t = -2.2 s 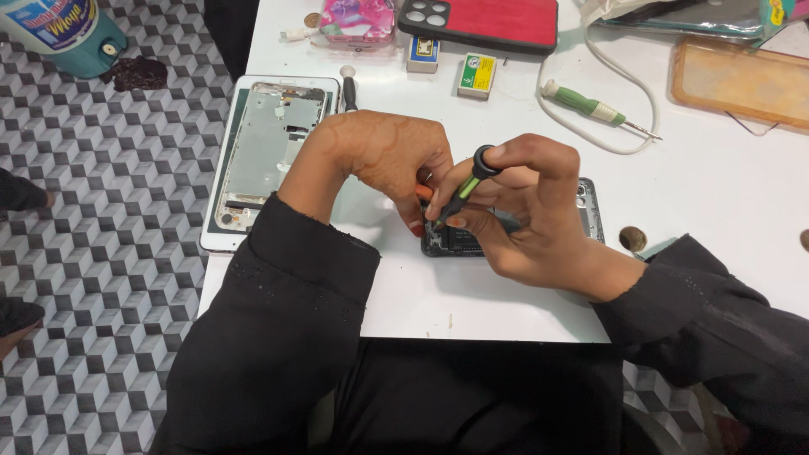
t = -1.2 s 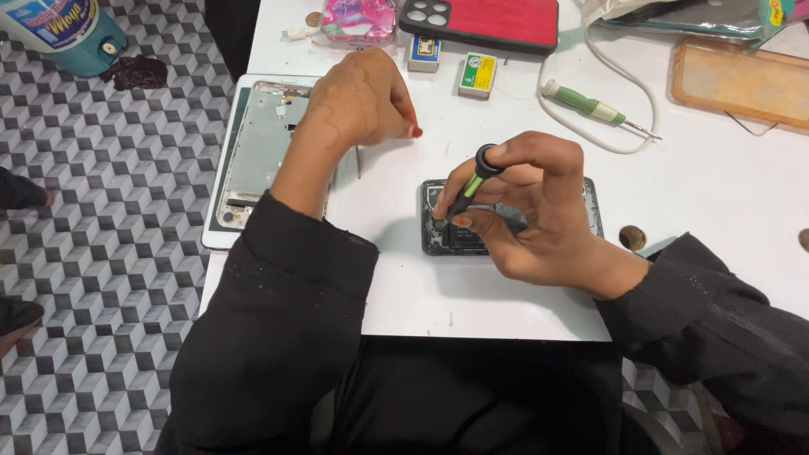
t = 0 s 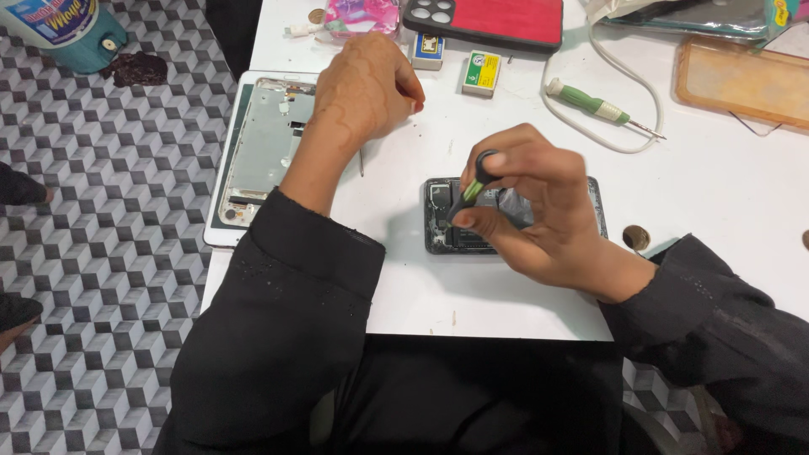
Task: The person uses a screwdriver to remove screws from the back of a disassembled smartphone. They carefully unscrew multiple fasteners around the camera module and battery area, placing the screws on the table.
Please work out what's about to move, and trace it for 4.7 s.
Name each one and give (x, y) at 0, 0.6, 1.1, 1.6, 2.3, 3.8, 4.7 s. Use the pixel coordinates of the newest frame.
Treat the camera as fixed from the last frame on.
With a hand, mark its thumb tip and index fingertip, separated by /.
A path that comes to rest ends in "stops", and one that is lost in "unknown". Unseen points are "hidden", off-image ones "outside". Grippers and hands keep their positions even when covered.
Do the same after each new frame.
black and green precision screwdriver: (473, 191) (467, 193) (462, 205) (473, 191) (461, 205) (458, 198) (450, 202)
left hand: (411, 107)/(419, 102) (455, 151)/(468, 138) (424, 241)/(436, 226) (421, 243)/(435, 223) (426, 246)/(443, 229) (425, 243)/(431, 218) (423, 241)/(432, 215)
right hand: (457, 218)/(491, 158) (477, 216)/(490, 169) (456, 237)/(479, 176) (475, 204)/(498, 161) (455, 246)/(480, 192) (465, 210)/(457, 168) (445, 229)/(460, 175)

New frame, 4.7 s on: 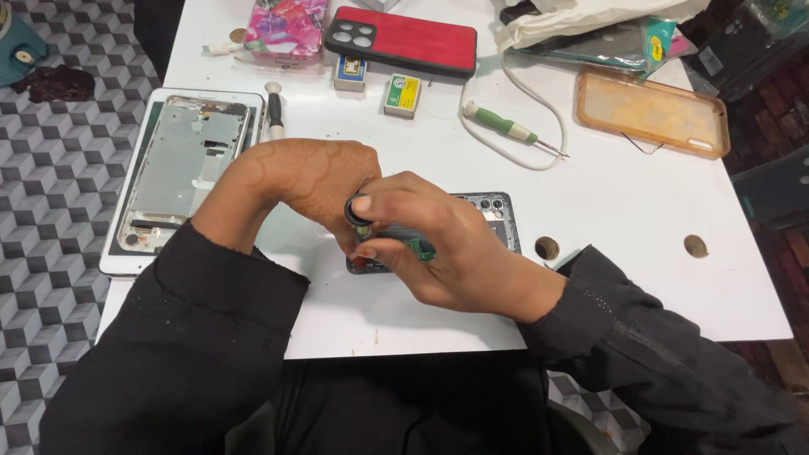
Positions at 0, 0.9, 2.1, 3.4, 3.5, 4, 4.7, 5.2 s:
black and green precision screwdriver: (363, 226) (372, 215) (376, 210) stops
left hand: (352, 263)/(362, 236) (352, 261)/(364, 241) (346, 245)/(354, 230) (350, 257)/(355, 237) (349, 255)/(354, 236) (348, 249)/(356, 237) (350, 258)/(353, 237) (353, 258)/(354, 236)
right hand: (363, 252)/(365, 200) (375, 235)/(376, 186) (381, 225)/(391, 172) (380, 228)/(393, 175) (380, 228)/(389, 176) (380, 229)/(386, 180) (382, 225)/(391, 174) (380, 224)/(390, 174)

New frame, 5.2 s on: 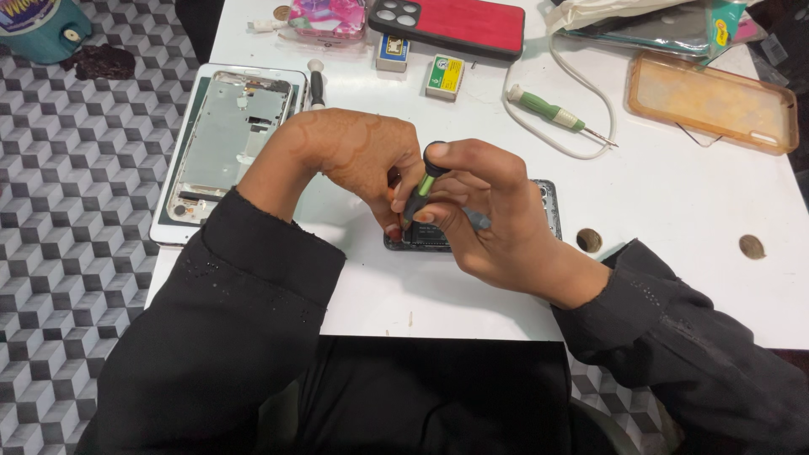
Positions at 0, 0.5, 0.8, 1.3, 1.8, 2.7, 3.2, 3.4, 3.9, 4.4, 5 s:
black and green precision screwdriver: (425, 187) (484, 114) (470, 117) (459, 124) (463, 119) (453, 123) (487, 108) (521, 113) (529, 109) (527, 111) (534, 108)
left hand: (389, 239)/(391, 217) (366, 113)/(370, 107) (373, 123)/(372, 114) (372, 132)/(363, 116) (361, 107)/(360, 99) (367, 110)/(365, 110) (408, 83)/(408, 73) (448, 92)/(444, 94) (495, 100)/(487, 113) (490, 87)/(482, 93) (492, 118)/(482, 119)
right hand: (423, 204)/(441, 150) (470, 142)/(527, 64) (462, 141)/(506, 70) (449, 152)/(486, 82) (455, 144)/(494, 72) (445, 148)/(470, 76) (473, 133)/(518, 67) (492, 111)/(532, 48) (485, 101)/(500, 86) (490, 97)/(497, 90) (497, 106)/(506, 107)

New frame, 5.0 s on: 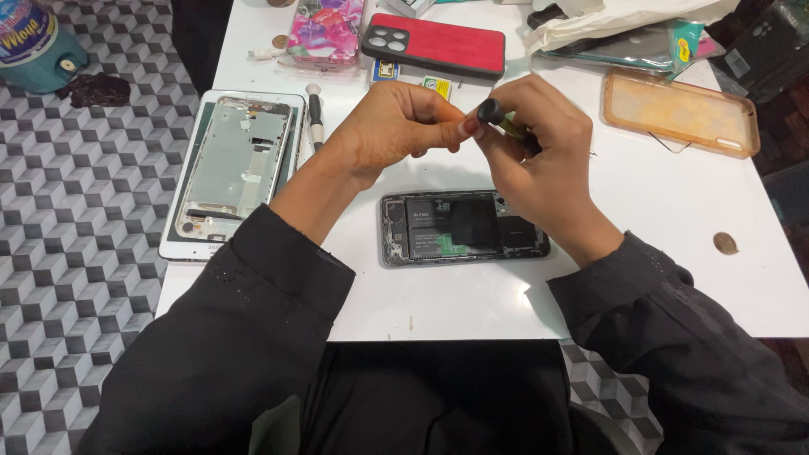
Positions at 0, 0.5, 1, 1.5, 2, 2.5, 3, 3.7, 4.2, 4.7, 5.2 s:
black and green precision screwdriver: (509, 125) (540, 100) (549, 92) (552, 119) (545, 124) (548, 120) (551, 119) (547, 118) (520, 158) (513, 171) (509, 171)
left hand: (471, 135)/(463, 135) (485, 150)/(508, 89) (465, 264)/(504, 146) (466, 272)/(517, 186) (458, 271)/(506, 194) (447, 268)/(496, 193) (448, 271)/(496, 199) (452, 268)/(500, 200) (456, 246)/(469, 185) (473, 219)/(469, 184) (463, 210)/(462, 152)
right hand: (476, 124)/(484, 125) (518, 88)/(530, 87) (515, 88)/(513, 92) (522, 89)/(513, 108) (522, 89)/(513, 101) (521, 91)/(514, 99) (525, 86)/(515, 96) (509, 95)/(504, 101) (498, 183)/(495, 164) (498, 193)/(486, 173) (489, 196)/(484, 187)

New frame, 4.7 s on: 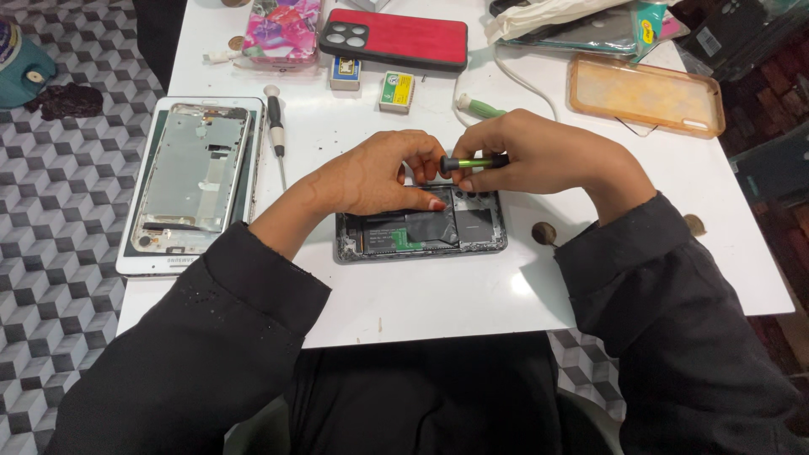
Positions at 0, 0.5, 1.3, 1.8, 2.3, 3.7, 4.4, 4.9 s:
black and green precision screwdriver: (482, 162) (477, 161) (496, 98) (472, 97) (457, 106) (466, 112) (470, 125) (476, 123)
left hand: (444, 212)/(440, 177) (435, 204)/(431, 145) (435, 208)/(435, 148) (437, 208)/(434, 154) (442, 191)/(435, 155) (439, 208)/(446, 151) (440, 206)/(442, 154) (322, 90)/(315, 78)
right hand: (468, 184)/(456, 165) (459, 188)/(454, 179) (485, 79)/(505, 16) (470, 88)/(516, 59) (441, 128)/(475, 58) (460, 145)/(478, 44) (479, 108)/(512, 87) (483, 100)/(537, 81)

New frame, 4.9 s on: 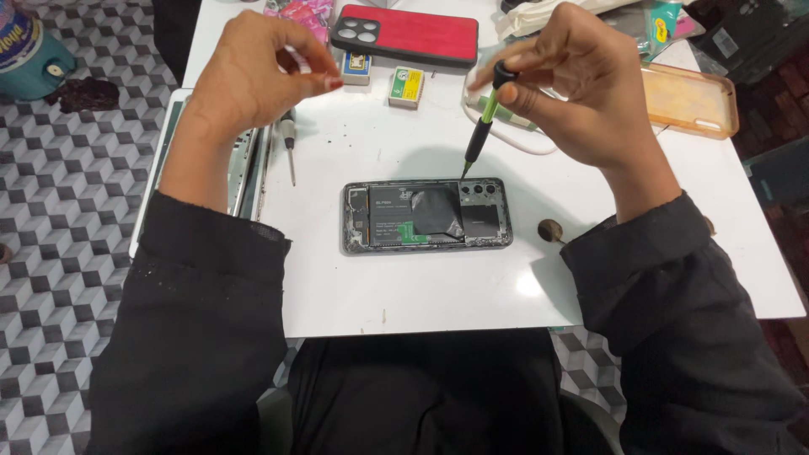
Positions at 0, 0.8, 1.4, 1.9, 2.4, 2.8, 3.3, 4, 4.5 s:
black and green precision screwdriver: (485, 120) (489, 123) (488, 123) (492, 121) (493, 120) (486, 126) (520, 92) (499, 126) (492, 121)
left hand: (333, 85)/(326, 73) (342, 136)/(333, 125) (339, 122)/(337, 114) (338, 110)/(347, 101) (381, 87)/(381, 78) (410, 125)/(413, 114) (429, 109)/(425, 112) (438, 112)/(442, 112) (443, 119)/(443, 118)
right hand: (493, 97)/(549, 78) (488, 115)/(551, 77) (485, 115)/(547, 85) (486, 110)/(546, 74) (494, 104)/(550, 82) (485, 122)/(542, 89) (514, 51)/(533, 19) (444, 115)/(449, 99) (457, 116)/(456, 99)

